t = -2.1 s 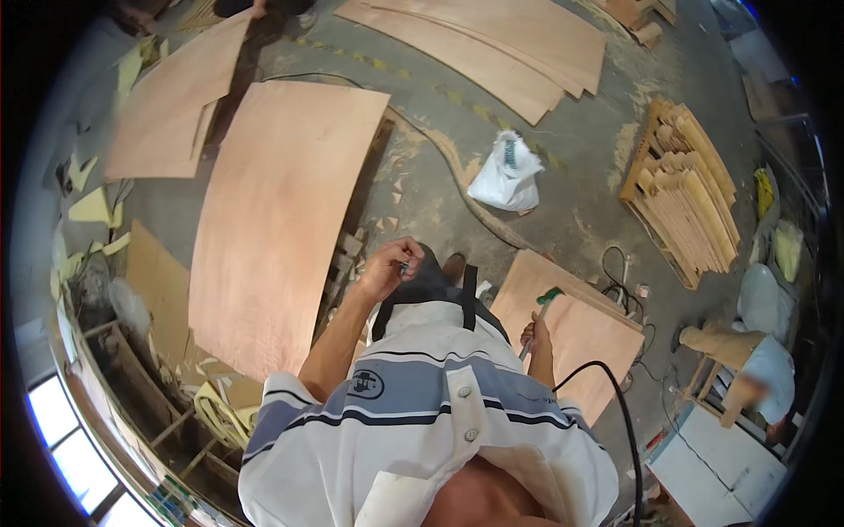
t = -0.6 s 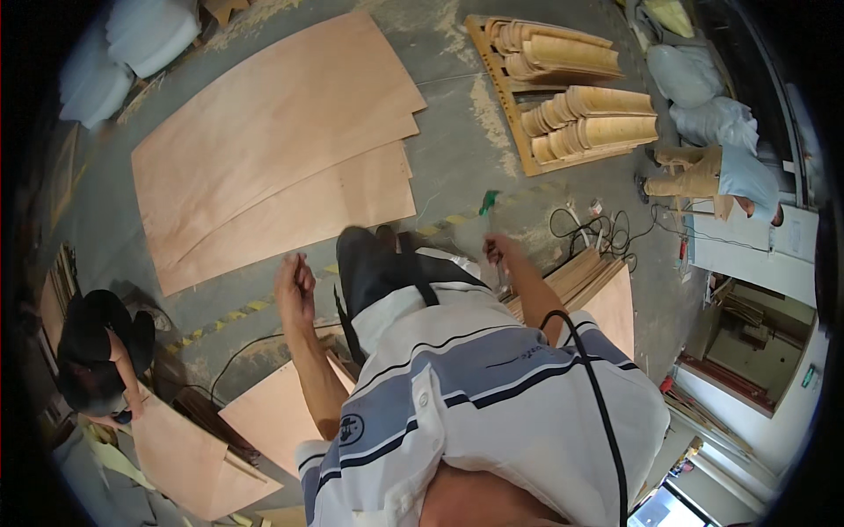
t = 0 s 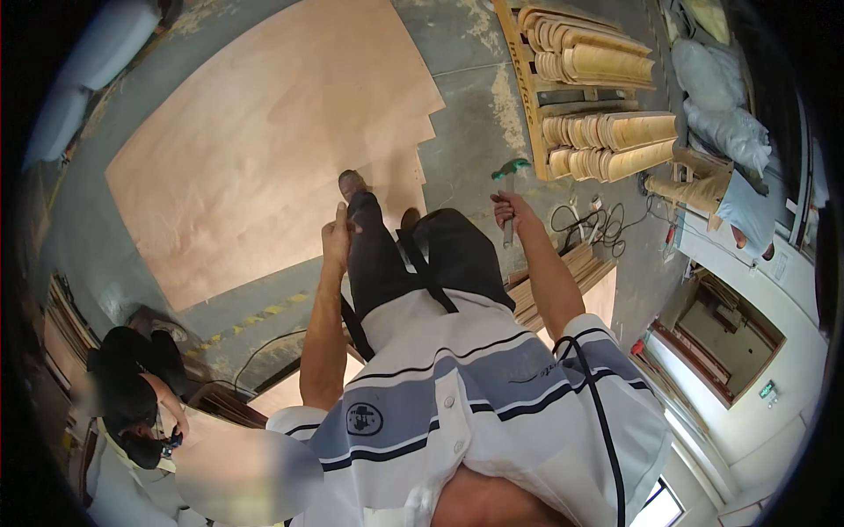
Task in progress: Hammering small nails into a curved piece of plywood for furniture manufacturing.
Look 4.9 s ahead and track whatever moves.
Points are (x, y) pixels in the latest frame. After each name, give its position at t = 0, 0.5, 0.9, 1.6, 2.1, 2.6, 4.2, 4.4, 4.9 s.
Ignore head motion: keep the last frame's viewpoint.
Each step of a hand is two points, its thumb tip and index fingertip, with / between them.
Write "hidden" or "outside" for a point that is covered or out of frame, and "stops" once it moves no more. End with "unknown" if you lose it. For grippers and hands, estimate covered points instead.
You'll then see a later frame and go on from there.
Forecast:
green-headed claw hammer: (509, 194) (446, 106) (452, 119) (472, 85) (510, 98) (515, 137) (313, 141) (312, 151) (359, 174)
large plywood sheet with drilled holes: (270, 138) (270, 138) (311, 149) (288, 125) (246, 141) (281, 154) (297, 125) (290, 132) (315, 140)
left hand: (342, 205)/(357, 229) (380, 210)/(360, 214) (410, 196)/(397, 200) (327, 208)/(348, 207) (256, 223)/(265, 211) (206, 212)/(210, 219) (83, 190)/(105, 189) (90, 194)/(101, 202) (109, 195)/(110, 211)
right hand: (499, 190)/(493, 196) (447, 128)/(449, 133) (441, 96)/(441, 101) (466, 89)/(469, 96) (502, 105)/(505, 112) (506, 148)/(508, 161) (316, 98)/(311, 112) (322, 109)/(318, 123) (367, 135)/(358, 146)

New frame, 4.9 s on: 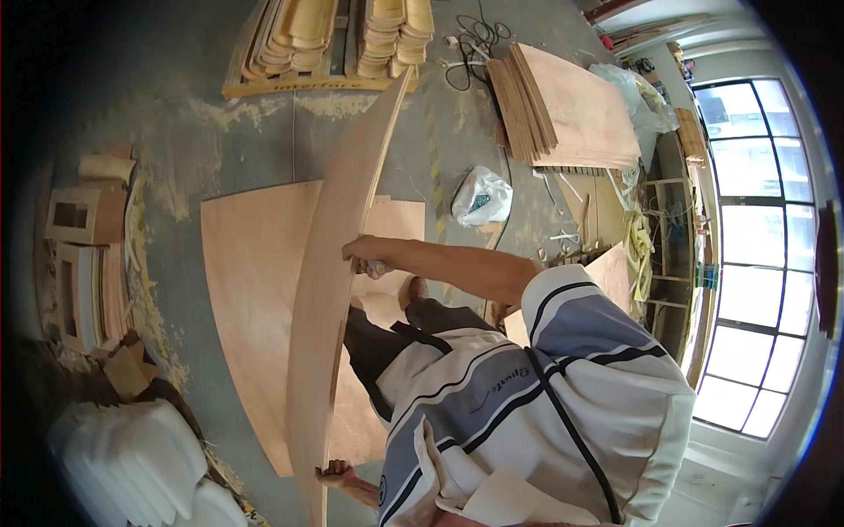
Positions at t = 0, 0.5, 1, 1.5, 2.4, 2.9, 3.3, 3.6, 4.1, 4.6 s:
green-headed claw hammer: (371, 267) (498, 163) (590, 106) (630, 109) (632, 109) (633, 109) (641, 104) (647, 111) (670, 97) (678, 123)
large plywood sheet with drilled holes: (323, 283) (429, 203) (535, 124) (603, 113) (597, 134) (599, 145) (604, 134) (610, 145) (640, 129) (660, 123)
left hand: (312, 469)/(325, 470) (338, 394)/(352, 396) (447, 224)/(457, 234) (563, 180)/(562, 186) (576, 257)/(586, 258) (563, 261)/(572, 260) (570, 282)/(577, 280) (585, 281)/(588, 277) (609, 253)/(614, 252) (650, 160)/(649, 163)
right hand: (342, 254)/(349, 262) (474, 151)/(477, 160) (573, 88)/(576, 95) (622, 95)/(623, 101) (618, 101)/(623, 105) (616, 93)/(619, 112) (629, 83)/(627, 99) (634, 105)/(636, 105) (660, 87)/(659, 90) (671, 112)/(671, 114)

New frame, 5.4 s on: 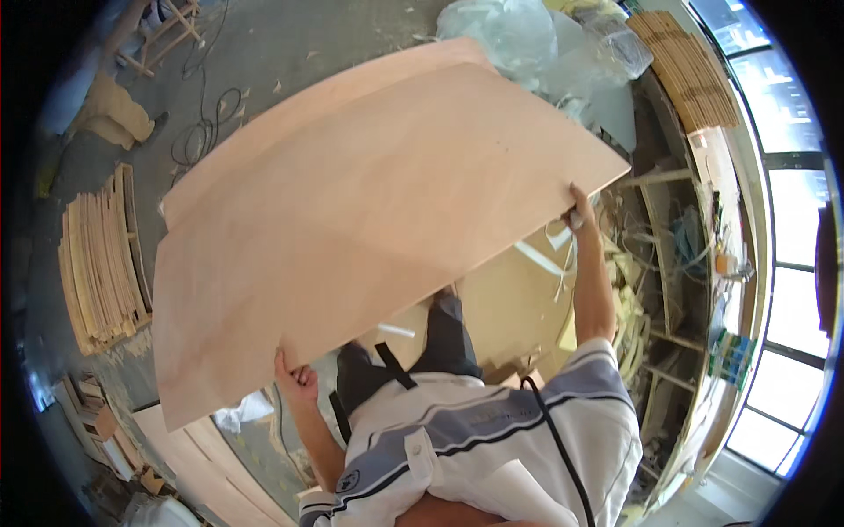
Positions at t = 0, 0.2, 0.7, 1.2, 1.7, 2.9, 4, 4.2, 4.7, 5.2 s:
green-headed claw hammer: (574, 219) (561, 206) (549, 198) (553, 245) (581, 282) (548, 190) (555, 189) (556, 190) (555, 191) (590, 129)
large plywood sheet with drilled holes: (369, 217) (384, 196) (351, 195) (410, 156) stops
left hand: (276, 349)/(288, 359) (301, 320)/(313, 323) (309, 290)/(318, 303) (371, 392)/(380, 396) (362, 350)/(363, 353) (521, 118)/(518, 123) (527, 130)/(525, 129) (529, 130)/(527, 130) (528, 132)/(525, 130) (488, 113)/(490, 113)
right hand: (571, 185)/(563, 188) (556, 175)/(548, 177) (542, 172)/(536, 174) (547, 235)/(546, 238) (577, 286)/(578, 291) (552, 204)/(553, 210) (558, 204)/(560, 210) (558, 204)/(560, 211) (556, 206)/(558, 213) (588, 142)/(582, 151)

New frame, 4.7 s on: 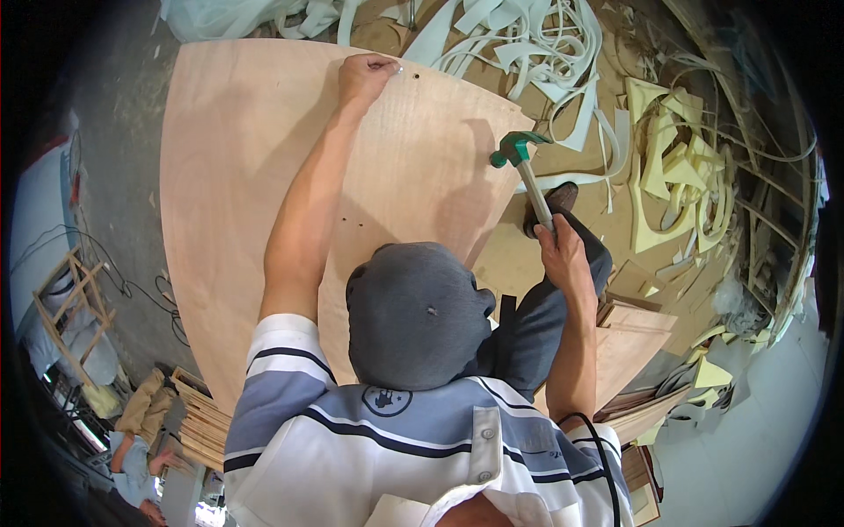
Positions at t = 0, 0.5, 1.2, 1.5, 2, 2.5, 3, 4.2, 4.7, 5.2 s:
green-headed claw hammer: (527, 178) (519, 42) hidden (438, 101) outside (487, 187) (484, 186) (499, 150) (464, 82) (566, 45)
handful of small metal fasteners: hidden (307, 160) (296, 239) (310, 226) (320, 222) hidden hidden hidden (320, 238) hidden
small silver fastener: hidden hidden hidden hidden hidden (375, 120) (414, 73) stops
left hand: (398, 67)/(393, 64) (299, 139)/(303, 134) (281, 222)/(294, 216) (296, 210)/(304, 194) (305, 205)/(315, 191) (374, 115)/(378, 114) (413, 73)/(409, 71) (371, 72)/(373, 70) (310, 227)/(307, 213) (290, 216)/(304, 207)
right hand: (541, 228)/(551, 232) (543, 116)/(537, 137) unknown

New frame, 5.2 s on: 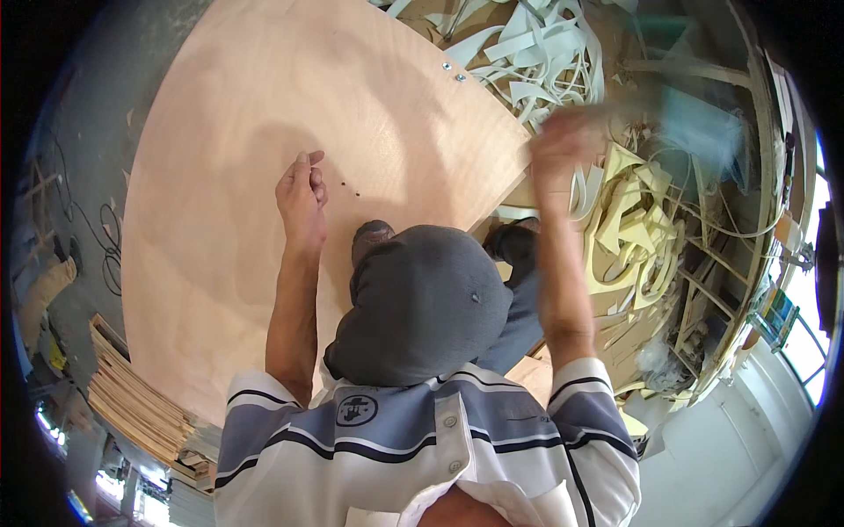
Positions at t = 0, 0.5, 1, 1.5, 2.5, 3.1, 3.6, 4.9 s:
green-headed claw hammer: (620, 99) (736, 105) (669, 82) (495, 167) (500, 185) (496, 189) (504, 172) outside
left hand: (306, 157)/(321, 154) (304, 159)/(307, 159) (312, 172)/(310, 167) (304, 188)/(301, 185) (345, 184)/(344, 184) (348, 183)/(346, 178) (258, 297)/(254, 275) (562, 479)/(539, 475)
right hand: (583, 118)/(582, 107) (719, 111)/(707, 103) (658, 60)/(626, 80) (494, 194)/(499, 210) (495, 210)/(496, 229) (493, 208)/(496, 229) (509, 201)/(521, 210) (385, 149)/(404, 156)

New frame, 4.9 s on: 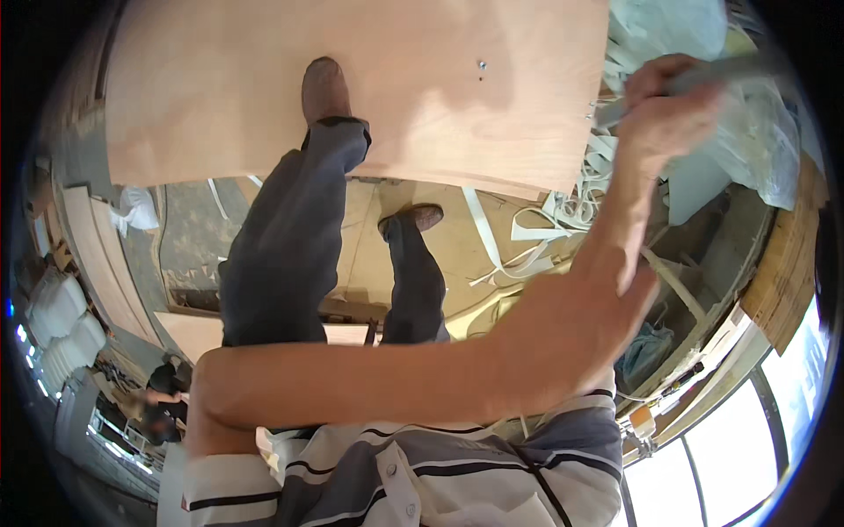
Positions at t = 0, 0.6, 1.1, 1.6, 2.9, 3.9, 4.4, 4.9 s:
green-headed claw hammer: (699, 79) (712, 74) (487, 180) (555, 161) (548, 165) (569, 191) (532, 170) (535, 177)
left hand: (607, 312)/(626, 271) (614, 329)/(621, 297) (583, 283)/(587, 260) (476, 96)/(475, 93) (486, 82)/(480, 81) (372, 218)/(371, 199) (374, 145)/(364, 128) (566, 252)/(575, 222)
right hand: (611, 94)/(592, 105) (655, 60)/(665, 62) (495, 196)/(484, 219) (552, 178)/(540, 198) (541, 180)/(532, 201) (501, 189)/(496, 192) (510, 177)/(504, 189) (524, 193)/(518, 197)

